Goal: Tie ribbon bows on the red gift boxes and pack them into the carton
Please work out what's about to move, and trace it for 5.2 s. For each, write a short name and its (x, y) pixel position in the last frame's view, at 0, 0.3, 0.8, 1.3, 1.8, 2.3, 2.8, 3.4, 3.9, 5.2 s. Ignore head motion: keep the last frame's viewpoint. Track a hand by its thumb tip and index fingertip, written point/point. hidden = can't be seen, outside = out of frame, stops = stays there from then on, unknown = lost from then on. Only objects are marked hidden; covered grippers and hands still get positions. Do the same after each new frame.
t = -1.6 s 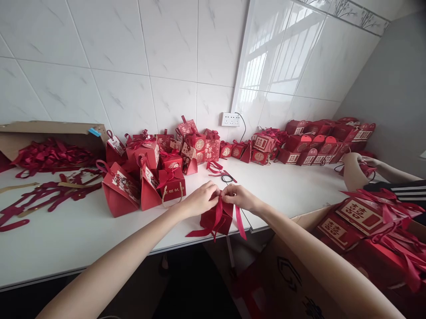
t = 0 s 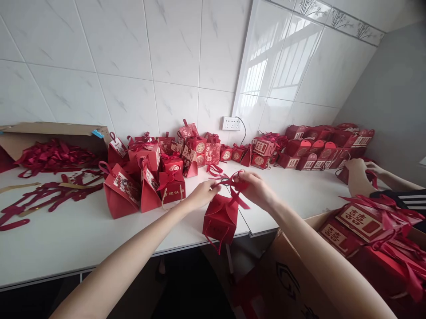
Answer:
red satin ribbon: (232, 188) (239, 191) (238, 188) (244, 189) (250, 190) (245, 197) (235, 205) (214, 172) (220, 172) (227, 171)
left hand: (221, 186)/(218, 193) (209, 162)/(211, 172) (209, 154)/(211, 160) (205, 170)/(199, 176) (202, 185)/(189, 189) (199, 151)/(187, 164) (194, 141)/(184, 155) (219, 155)/(221, 152) (229, 158)/(232, 155) (236, 150)/(229, 153)
right hand: (238, 174)/(240, 182) (254, 162)/(252, 168) (253, 160)/(253, 164) (271, 160)/(271, 163) (296, 153)/(305, 159) (267, 174)/(274, 183) (247, 191)/(252, 197) (242, 164)/(241, 169) (239, 156)/(241, 159) (238, 167)/(235, 171)

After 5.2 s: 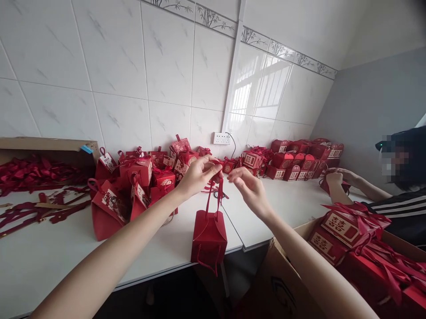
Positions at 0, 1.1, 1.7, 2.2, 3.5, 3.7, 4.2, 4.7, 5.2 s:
red satin ribbon: (219, 185) (221, 188) (217, 203) (212, 218) (212, 225) (212, 225) (212, 225) (213, 229) (214, 225)
left hand: (226, 166)/(220, 168) (226, 172)/(220, 173) (180, 188)/(175, 191) (165, 208)/(160, 209) (160, 214)/(159, 207) (191, 220)/(188, 224) (204, 225)/(190, 231) (199, 225)/(188, 236) (201, 227)/(190, 236)
right hand: (229, 181)/(226, 185) (222, 177)/(217, 179) (249, 199)/(251, 197) (264, 217)/(265, 214) (264, 223)/(267, 222) (233, 219)/(237, 226) (222, 226)/(230, 233) (226, 230)/(236, 235) (225, 218)/(226, 224)

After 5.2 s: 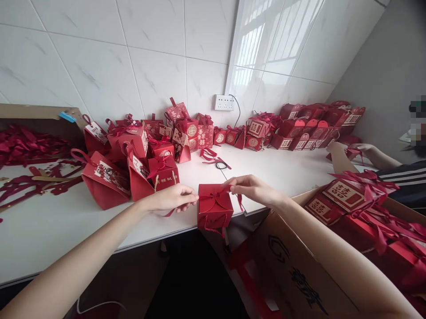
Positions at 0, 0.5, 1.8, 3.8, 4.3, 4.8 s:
red square gift box with cord handles: (215, 206) (214, 210) (217, 211) hidden (166, 203) (168, 220)
red satin ribbon: (216, 196) (208, 191) (214, 190) hidden (159, 206) (163, 205)
left hand: (202, 199)/(191, 206) (196, 195)/(199, 194) (213, 195)/(213, 194) unknown
right hand: (228, 190)/(228, 195) (215, 189)/(209, 192) (218, 192)/(223, 193) unknown

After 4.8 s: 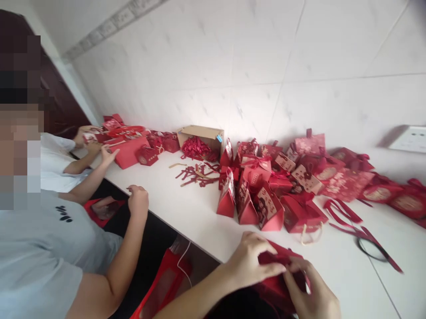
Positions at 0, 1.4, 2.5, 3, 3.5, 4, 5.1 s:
red square gift box with cord handles: (281, 279) (285, 270) (286, 269) (285, 270) (285, 269) (288, 273) (290, 276)
red satin ribbon: (281, 260) (288, 256) (286, 266) (286, 264) (287, 262) (296, 264) (298, 257)
left hand: (286, 268)/(277, 256) (283, 251)/(279, 254) (278, 263)/(273, 264) (272, 252)/(264, 261) (266, 247)/(261, 253) (288, 263)/(286, 262) (286, 261)/(294, 264)
right hand: (285, 265)/(289, 272) (297, 269)/(290, 268) (313, 281)/(315, 299) (305, 273)/(309, 290) (323, 277)/(328, 288) (318, 260)/(313, 279) (309, 281)/(309, 285)

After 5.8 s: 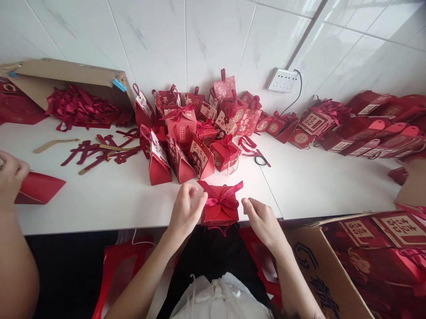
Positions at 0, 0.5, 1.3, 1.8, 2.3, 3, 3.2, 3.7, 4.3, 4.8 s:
red square gift box with cord handles: (220, 206) (220, 206) (229, 201) (235, 199) (235, 197) (243, 200) stops
red satin ribbon: (221, 198) (220, 198) (230, 192) (233, 193) (234, 192) (243, 194) (246, 192) (243, 193) (247, 194) (248, 195)
left hand: (205, 193)/(201, 196) (207, 200)/(197, 211) (221, 203)/(216, 188) (219, 188)/(217, 187) (225, 195)/(220, 191) (237, 186)/(237, 185) (242, 190)/(241, 186) (234, 193)/(232, 195) (240, 190)/(238, 192) (239, 199)/(236, 198)
right hand: (241, 198)/(250, 216) (236, 196)/(243, 210) (253, 194)/(243, 189) (265, 221)/(262, 223) (232, 214)/(225, 210) (267, 246)/(263, 245) (282, 198)/(276, 209) (243, 223)/(241, 207) (253, 217)/(248, 215) (269, 230)/(258, 222)

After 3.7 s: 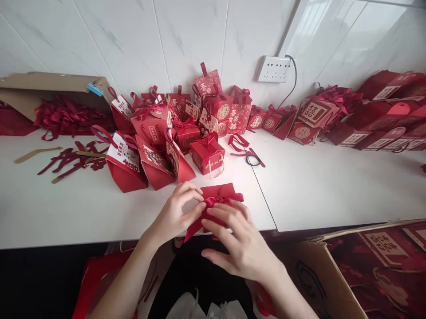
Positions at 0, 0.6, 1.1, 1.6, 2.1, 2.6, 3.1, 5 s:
red square gift box with cord handles: (218, 206) (219, 210) (219, 208) (218, 209) (219, 210) (220, 209) (252, 227) outside
red satin ribbon: (216, 202) (222, 203) (221, 204) (219, 204) (219, 205) (221, 207) (259, 237) outside
left hand: (204, 202)/(204, 204) (211, 198)/(211, 201) (209, 210)/(208, 209) (207, 197)/(198, 210) (201, 196)/(197, 195) (208, 208)/(207, 210) (255, 270)/(268, 279) unknown
right hand: (209, 242)/(208, 221) (228, 233)/(217, 232) (240, 253)/(228, 242) (240, 191)/(243, 209) (243, 197)/(243, 212) (223, 230)/(240, 187) (247, 254)/(298, 220) outside

